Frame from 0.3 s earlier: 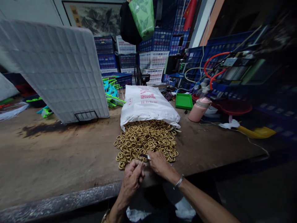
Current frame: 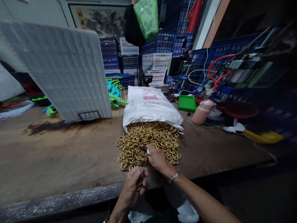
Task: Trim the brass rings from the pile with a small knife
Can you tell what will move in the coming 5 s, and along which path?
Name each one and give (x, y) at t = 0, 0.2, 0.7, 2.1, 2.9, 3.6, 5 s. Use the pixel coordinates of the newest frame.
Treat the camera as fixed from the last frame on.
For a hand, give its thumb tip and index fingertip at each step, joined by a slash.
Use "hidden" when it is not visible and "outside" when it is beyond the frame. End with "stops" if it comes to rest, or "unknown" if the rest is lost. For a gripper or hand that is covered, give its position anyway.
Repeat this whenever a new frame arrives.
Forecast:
small knife: (148, 151) (141, 152) (150, 150) (152, 157) (140, 154) (154, 152) (147, 162)
handful of brass rings: (139, 182) (137, 180) (134, 174) (144, 165) (136, 185) (138, 173) (142, 164)
left hand: (142, 167)/(144, 173) (139, 168)/(140, 169) (137, 163)/(137, 165) (144, 156)/(144, 162) (139, 170)/(142, 175) (140, 162)/(140, 160) (143, 160)/(141, 166)
right hand: (151, 154)/(147, 152) (146, 153)/(144, 151) (148, 151)/(146, 149) (150, 157)/(148, 160) (142, 156)/(142, 154) (146, 153)/(144, 156) (151, 166)/(146, 166)

